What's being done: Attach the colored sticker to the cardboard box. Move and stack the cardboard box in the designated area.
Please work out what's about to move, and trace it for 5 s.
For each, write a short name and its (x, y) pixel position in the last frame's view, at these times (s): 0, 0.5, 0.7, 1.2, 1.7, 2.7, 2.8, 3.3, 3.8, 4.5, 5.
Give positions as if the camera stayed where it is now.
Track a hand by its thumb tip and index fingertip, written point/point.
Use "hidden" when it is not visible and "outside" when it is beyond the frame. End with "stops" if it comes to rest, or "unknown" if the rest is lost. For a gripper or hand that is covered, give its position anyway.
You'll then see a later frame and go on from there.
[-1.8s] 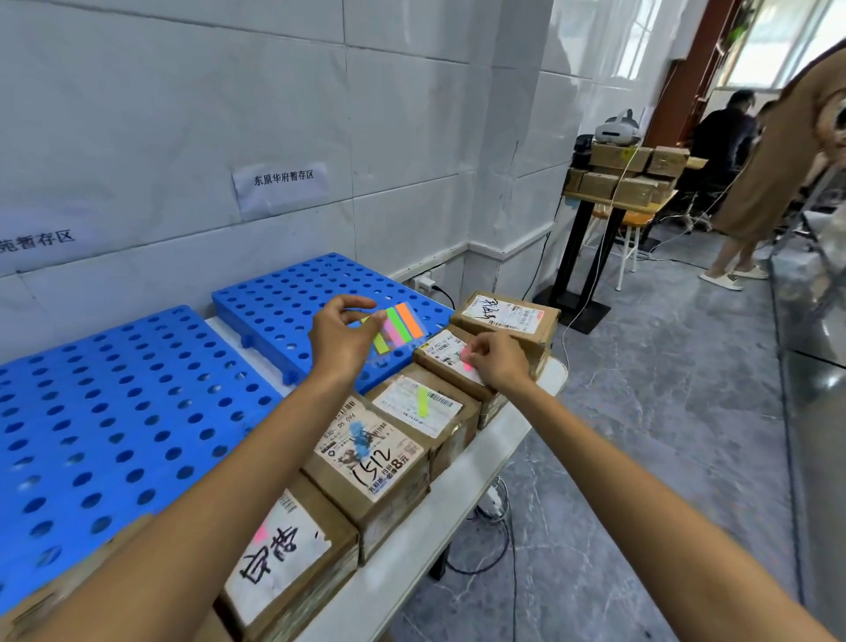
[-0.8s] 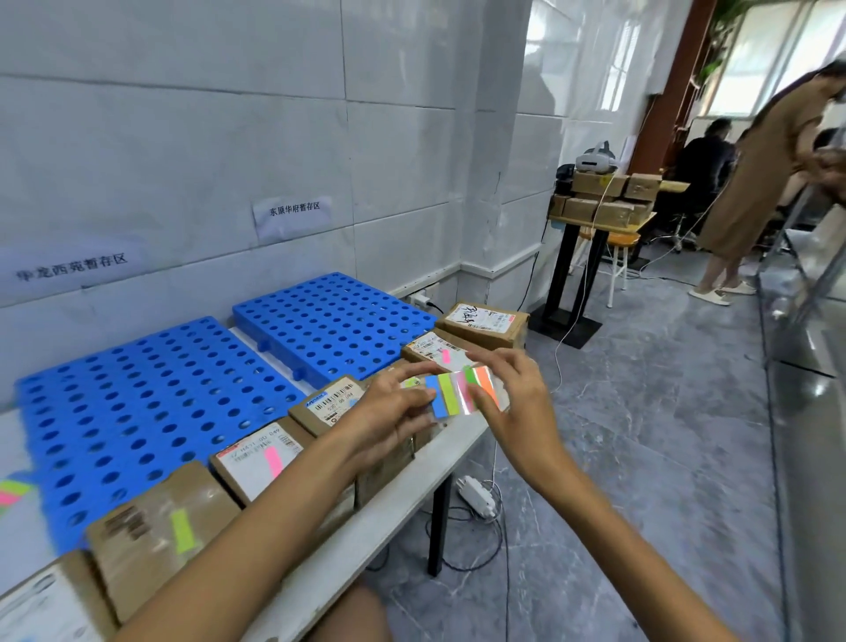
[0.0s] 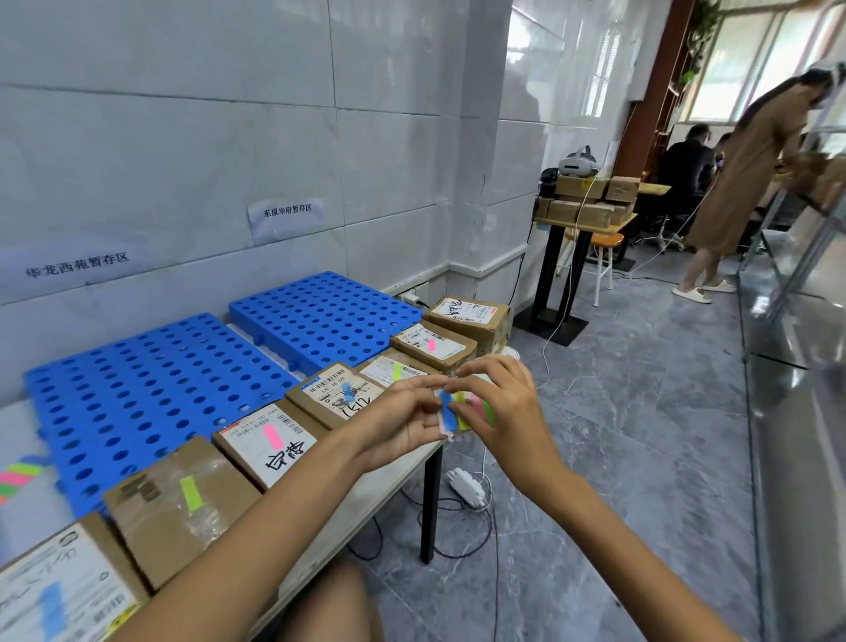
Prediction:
sheet of colored sticky tabs: (460, 410) (460, 395) (452, 358) (432, 299) (421, 309) outside outside outside outside outside outside
left hand: (442, 403)/(461, 384) (441, 387)/(452, 372) (425, 355)/(431, 345) (408, 296)/(410, 287) (398, 303)/(401, 297) outside outside unknown
right hand: (452, 398)/(449, 387) (453, 400)/(458, 401) (459, 377)/(463, 380) (478, 295)/(477, 288) (473, 302)/(475, 297) outside outside outside unknown

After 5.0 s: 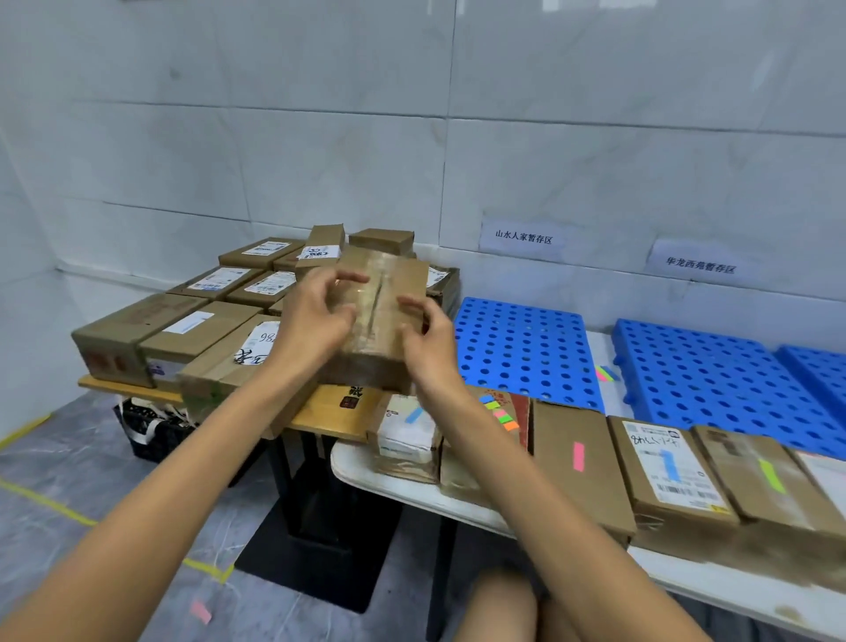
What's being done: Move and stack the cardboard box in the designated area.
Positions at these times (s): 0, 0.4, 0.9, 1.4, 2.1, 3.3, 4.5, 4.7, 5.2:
sheet of colored sticky tabs: (500, 414) (500, 414) (489, 416) (603, 314) (636, 328) (607, 344) (519, 404) (508, 411) (508, 411)
cardboard box with clear tape seam: (374, 315) (597, 407) (604, 436) (608, 432) (608, 432) (608, 432) (576, 363) (431, 321) (353, 382)
yellow-green sticky tab: hidden hidden hidden hidden hidden hidden (594, 343) (456, 307) (373, 368)
left hand: (351, 307)/(370, 275) (531, 387)/(548, 349) (490, 406)/(482, 391) (591, 300)/(604, 302) (618, 318)/(646, 323) (598, 322)/(618, 333) (542, 342)/(526, 309) (400, 303)/(397, 272) (331, 363)/(333, 340)
right hand: (406, 333)/(395, 300) (638, 403)/(621, 377) (640, 392)/(628, 389) (648, 304)/(641, 277) (638, 309)/(631, 300) (608, 335)/(612, 337) (599, 339)/(597, 306) (470, 316)/(467, 279) (381, 373)/(373, 360)

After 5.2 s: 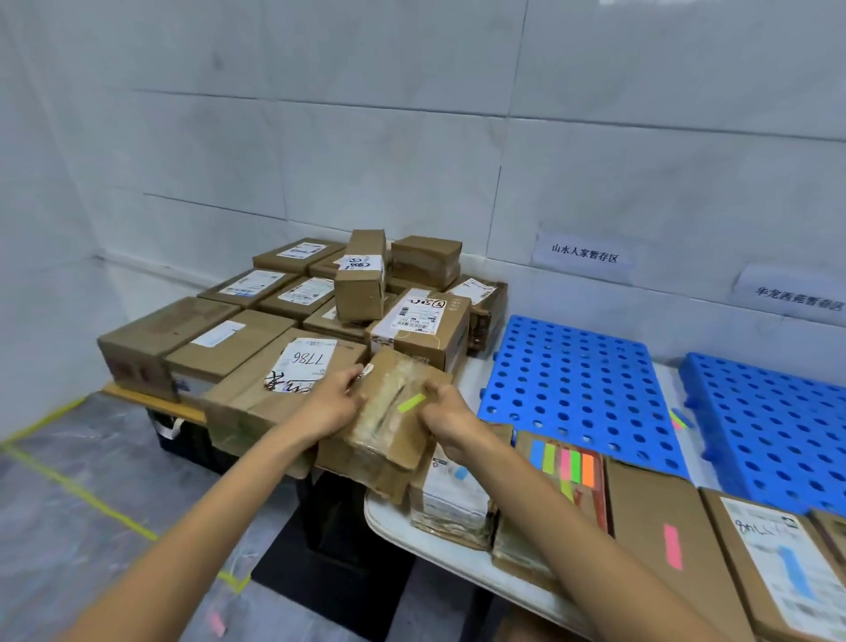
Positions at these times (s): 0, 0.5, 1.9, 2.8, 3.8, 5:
sheet of colored sticky tabs: (563, 463) hidden (565, 446) (711, 414) (672, 402) (568, 470)
long narrow cardboard box: (361, 274) (360, 272) (675, 509) (687, 508) stops
left hand: (364, 395)/(367, 366) (344, 259)/(337, 261) (543, 441)/(533, 423) (686, 396)/(670, 364) (648, 390)/(636, 367) (548, 458)/(556, 444)
right hand: (421, 411)/(411, 393) (376, 259)/(379, 260) (702, 498)/(697, 475) (725, 426)/(713, 379) (674, 405)/(673, 378) (687, 471)/(697, 480)

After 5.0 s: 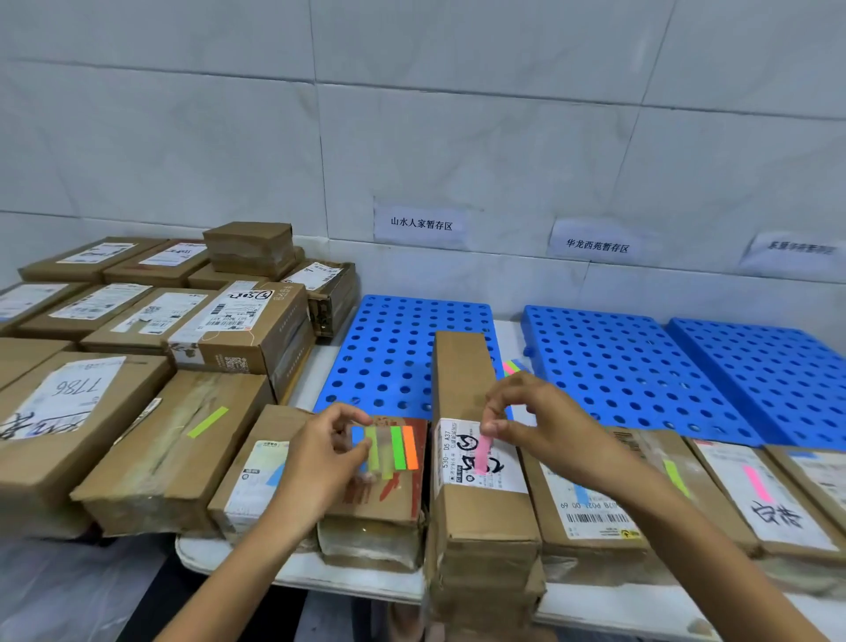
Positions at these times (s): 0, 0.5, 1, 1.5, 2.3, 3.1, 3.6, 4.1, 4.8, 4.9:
sheet of colored sticky tabs: (386, 449) (378, 457) (378, 457) (378, 457) (378, 457) (378, 457) (378, 457) (378, 457) (387, 351) (415, 322)
long narrow cardboard box: (478, 457) (481, 450) (380, 347) (210, 263) (228, 308) stops
cardboard box with white tape and label: (245, 334) (245, 334) (245, 334) (245, 334) (238, 325) (233, 302) (410, 370) (508, 458) (513, 442) (513, 442)
pink sticky tab: (482, 454) (479, 437) (383, 344) (227, 244) (281, 345) stops
left hand: (368, 441)/(371, 426) (484, 450)/(473, 422) (362, 360)/(345, 319) (186, 258)/(165, 245) (193, 332)/(188, 312) (181, 252)/(181, 243) (351, 345)/(347, 323) (407, 451)/(422, 415) (370, 351)/(362, 331) (398, 312)/(390, 290)
right hand: (476, 426)/(483, 433) (460, 449)/(464, 402) (393, 353)/(391, 290) (278, 250)/(262, 258) (277, 305)/(286, 300) (271, 257)/(267, 260) (458, 327)/(451, 313) (552, 426)/(552, 404) (584, 317)/(571, 307) (571, 285)/(558, 272)

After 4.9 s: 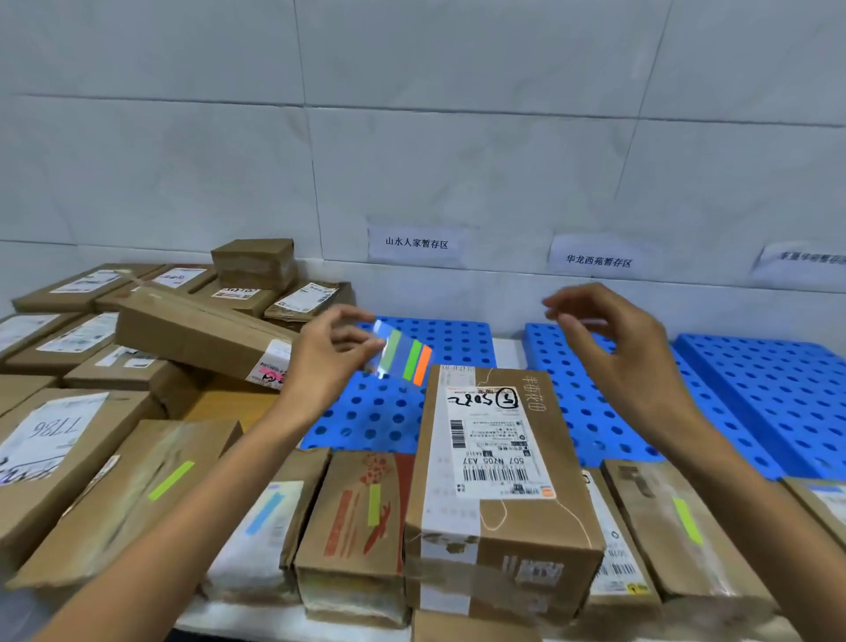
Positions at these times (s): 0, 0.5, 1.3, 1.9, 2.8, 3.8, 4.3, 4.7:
sheet of colored sticky tabs: (400, 355) (468, 318) (519, 358) (507, 379) (407, 346) (362, 464) stops
cardboard box with white tape and label: (500, 483) (500, 483) (500, 483) (500, 483) (500, 483) (503, 486) (297, 357) (298, 313)
blue sticky tab: hidden hidden hidden (501, 385) (508, 427) (492, 437) (301, 310) (288, 285)
left hand: (384, 344)/(376, 321) (448, 311)/(435, 274) (492, 358)/(484, 327) (502, 372)/(494, 338) (372, 345)/(364, 337) (454, 435)/(449, 406) (222, 303)/(246, 294) (247, 279)/(263, 269)
right hand: (560, 317)/(546, 304) (453, 311)/(456, 271) (495, 333)/(502, 333) (511, 339)/(512, 354) (514, 380)/(523, 385) (518, 442)/(522, 379) (333, 327)/(337, 327) (331, 305)/(349, 275)

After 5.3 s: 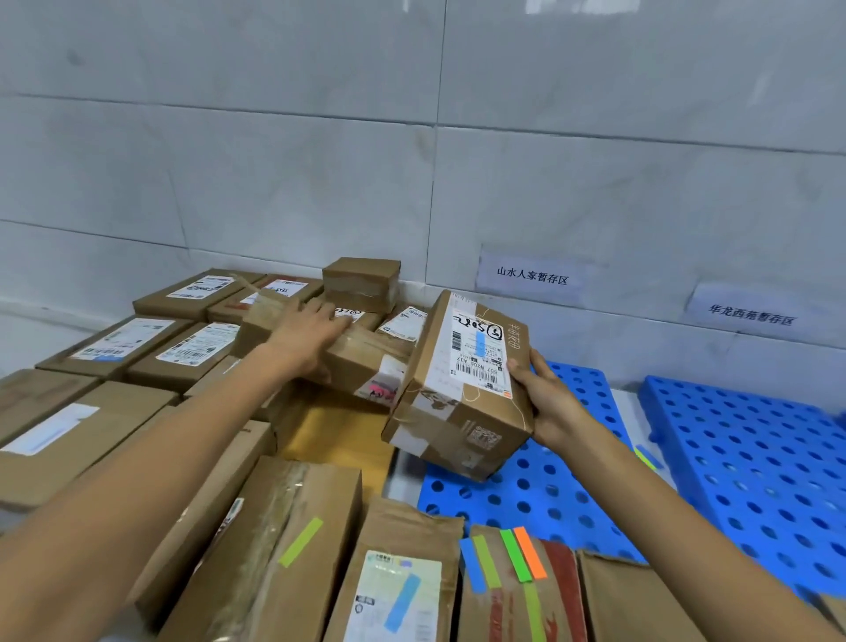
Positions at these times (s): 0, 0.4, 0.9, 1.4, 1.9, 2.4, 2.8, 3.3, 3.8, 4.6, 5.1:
sheet of colored sticky tabs: (504, 557) (504, 557) (504, 557) (504, 557) (504, 557) (504, 557) (504, 557) (504, 557) (504, 557) (505, 558) (510, 469)
long narrow cardboard box: (330, 349) (255, 319) (217, 295) (270, 331) (347, 359) (351, 330) stops
cardboard box with white tape and label: (463, 384) (433, 367) (340, 396) (362, 414) stops
cardboard box labeled 7786: (198, 503) (198, 503) (198, 503) (198, 503) (198, 503) (198, 503) (198, 503) (153, 479) (80, 232) (710, 594) (750, 578)
pink sticky tab: (379, 389) (319, 354) (299, 303) (346, 320) (402, 334) (409, 313) stops
blue sticky tab: (480, 344) (455, 325) (341, 365) (330, 378) hidden hidden hidden hidden hidden hidden hidden
left hand: (335, 381)/(353, 317) (267, 345)/(269, 273) (241, 331)/(193, 262) (285, 358)/(240, 306) (384, 361)/(333, 322) (156, 325)/(134, 344) (64, 471)/(48, 501) (57, 482)/(67, 448) outside (507, 515)/(512, 490) (508, 457)/(510, 438)
right hand: (505, 364)/(517, 348) (481, 346)/(485, 330) (373, 381)/(386, 366) (493, 375)/(490, 362) (516, 327)/(503, 322) (460, 297)/(435, 300) (255, 458)/(234, 468) (160, 452)/(179, 436) (121, 238)/(131, 192) outside/(780, 564) outside

